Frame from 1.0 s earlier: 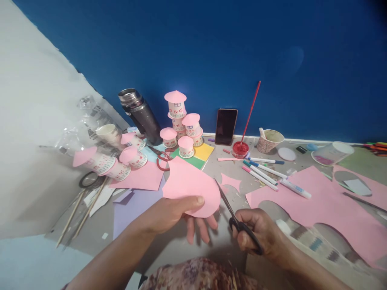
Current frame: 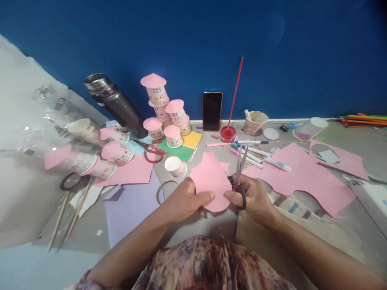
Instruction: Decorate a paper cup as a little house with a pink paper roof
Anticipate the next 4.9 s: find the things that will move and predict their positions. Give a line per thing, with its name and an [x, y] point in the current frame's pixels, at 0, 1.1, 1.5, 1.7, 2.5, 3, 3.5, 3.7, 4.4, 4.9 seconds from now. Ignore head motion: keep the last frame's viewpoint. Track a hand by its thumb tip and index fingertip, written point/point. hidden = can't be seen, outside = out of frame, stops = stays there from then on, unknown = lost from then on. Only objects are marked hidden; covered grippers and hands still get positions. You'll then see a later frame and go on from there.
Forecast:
pink paper piece: [212, 182] [192, 164] [192, 163] [192, 163] [190, 165] [190, 166] [190, 167] stops
black-handled scissors: [237, 179] [221, 190] [221, 190] [221, 190] [221, 193] [220, 194] stops
left hand: [218, 195]/[219, 204] [197, 166]/[194, 163] [197, 166]/[195, 163] [198, 166]/[195, 164] [195, 169]/[193, 166] [194, 171]/[192, 164] [194, 172]/[192, 163] [193, 172]/[192, 164] [194, 175]/[193, 167] [193, 176]/[195, 170]
right hand: [220, 196]/[229, 191] [222, 206]/[222, 208] [219, 206]/[224, 209] [219, 207]/[223, 209] [219, 209]/[222, 213] [220, 212]/[224, 214] [219, 213]/[224, 214] [218, 214]/[224, 214] [218, 215]/[224, 215] [219, 217]/[225, 216]

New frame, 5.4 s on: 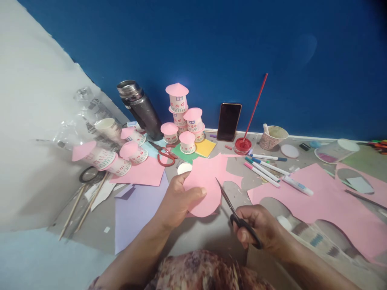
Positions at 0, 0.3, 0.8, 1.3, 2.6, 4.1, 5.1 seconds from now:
pink paper piece: [206, 183] [205, 183] [205, 185] [205, 186] [202, 191] hidden [200, 200]
black-handled scissors: [235, 214] [234, 215] [234, 215] [234, 215] [235, 219] stops
left hand: [210, 191]/[209, 183] [210, 191]/[210, 182] [209, 192]/[210, 183] [208, 194]/[208, 186] [204, 201]/[206, 196] unknown
right hand: [232, 238]/[237, 238] [234, 239]/[237, 239] [231, 243]/[238, 240] [231, 241]/[241, 239] [231, 250]/[244, 244] [238, 250]/[239, 251] [240, 248]/[238, 248]

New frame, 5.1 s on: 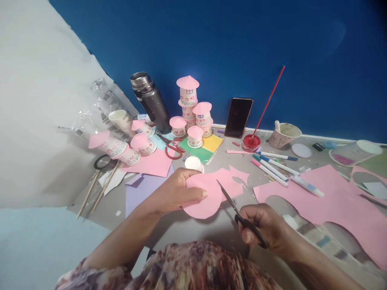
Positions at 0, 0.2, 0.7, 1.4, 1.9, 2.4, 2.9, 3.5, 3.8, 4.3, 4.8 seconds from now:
pink paper piece: [207, 191] [206, 192] [205, 197] [204, 202] [202, 206] [201, 207] [201, 212] [199, 216] [197, 223] [197, 225] [194, 228]
black-handled scissors: [238, 213] [238, 214] [239, 216] [238, 218] [238, 219] [238, 220] [238, 223] [239, 226] [238, 230] [238, 233] [238, 235]
left hand: [208, 195]/[201, 195] [208, 197]/[203, 196] [208, 202]/[205, 199] [205, 205]/[199, 202] [204, 208]/[195, 204] [204, 211]/[193, 206] [202, 217]/[200, 215] [201, 219]/[191, 210] [199, 227]/[189, 216] [196, 230]/[192, 223] [194, 233]/[193, 231]
right hand: [244, 240]/[242, 240] [246, 240]/[242, 241] [242, 242]/[244, 241] [239, 246]/[244, 245] [237, 253]/[245, 244] [237, 250]/[245, 248] [236, 255]/[249, 249] [239, 254]/[251, 250] [238, 268]/[248, 254] [238, 267]/[249, 258] [238, 265]/[247, 261]

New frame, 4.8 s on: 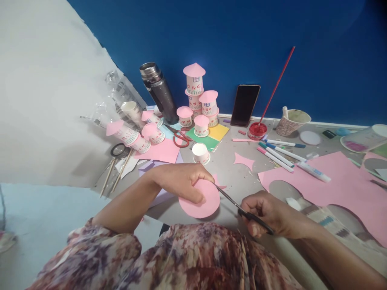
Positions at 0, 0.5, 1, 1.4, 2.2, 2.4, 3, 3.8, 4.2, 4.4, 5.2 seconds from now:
pink paper piece: [201, 200] [204, 197] [229, 180] [240, 179] [241, 196] [235, 184] [238, 176] [224, 165] [224, 165] [224, 166] [228, 169]
black-handled scissors: [241, 209] [242, 201] [256, 174] [263, 169] [255, 174] [256, 173] [257, 169] [245, 177] [245, 178] [245, 178] [255, 166]
left hand: [201, 203]/[200, 202] [205, 202]/[199, 196] [236, 180]/[236, 176] [244, 173]/[243, 178] [247, 196]/[239, 190] [241, 183]/[238, 177] [237, 173]/[234, 164] [224, 166]/[224, 158] [223, 165]/[223, 158] [222, 165]/[223, 157] [229, 172]/[218, 144]
right hand: [240, 232]/[249, 231] [241, 224]/[248, 222] [246, 191]/[244, 187] [248, 181]/[254, 179] [245, 188]/[253, 186] unknown

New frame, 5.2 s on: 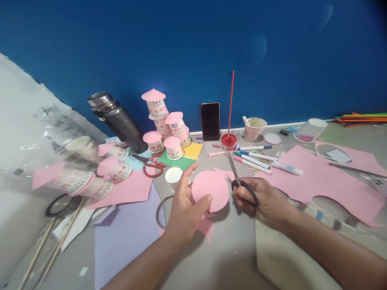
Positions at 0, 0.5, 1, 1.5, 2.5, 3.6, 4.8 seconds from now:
pink paper piece: [210, 191] [225, 200] [227, 192] [221, 190] [223, 196] [223, 200] [227, 200]
black-handled scissors: [237, 179] [243, 181] [245, 174] [243, 181] [240, 186] [237, 186] [249, 186]
left hand: [212, 195]/[194, 165] [223, 198]/[217, 179] [225, 207]/[224, 184] [224, 199]/[224, 194] [224, 198]/[213, 186] [226, 201]/[216, 189] [234, 205]/[226, 207]
right hand: [235, 187]/[237, 199] [230, 200]/[236, 194] [233, 190]/[243, 192] [229, 201]/[231, 184] [230, 202]/[230, 189] [228, 205]/[229, 194] [232, 200]/[237, 192]

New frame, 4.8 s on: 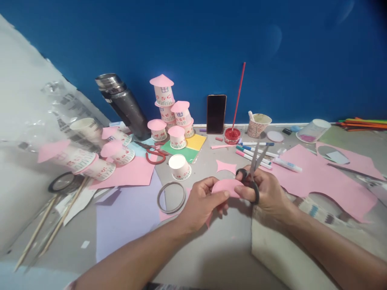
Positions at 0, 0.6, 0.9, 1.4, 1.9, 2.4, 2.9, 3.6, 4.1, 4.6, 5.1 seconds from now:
black-handled scissors: [250, 176] [255, 175] [248, 177] [252, 165] [243, 177] [239, 181] [239, 183] [235, 183] [234, 184] [233, 183] [256, 170]
left hand: [235, 192]/[226, 194] [228, 192]/[222, 198] [230, 198]/[225, 204] [224, 193]/[221, 200] [224, 190]/[220, 195] [230, 201]/[224, 207] [224, 206]/[223, 208] [224, 199]/[219, 203] [226, 203]/[222, 206] [226, 203]/[222, 207] [224, 195]/[219, 199]
right hand: [233, 187]/[237, 182] [235, 187]/[241, 181] [233, 193]/[237, 186] [237, 179]/[240, 174] [235, 192]/[236, 186] [234, 199]/[238, 192] [234, 199]/[237, 193] [226, 202]/[225, 180] [226, 203]/[224, 184] [230, 204]/[225, 184] [239, 183]/[239, 165]

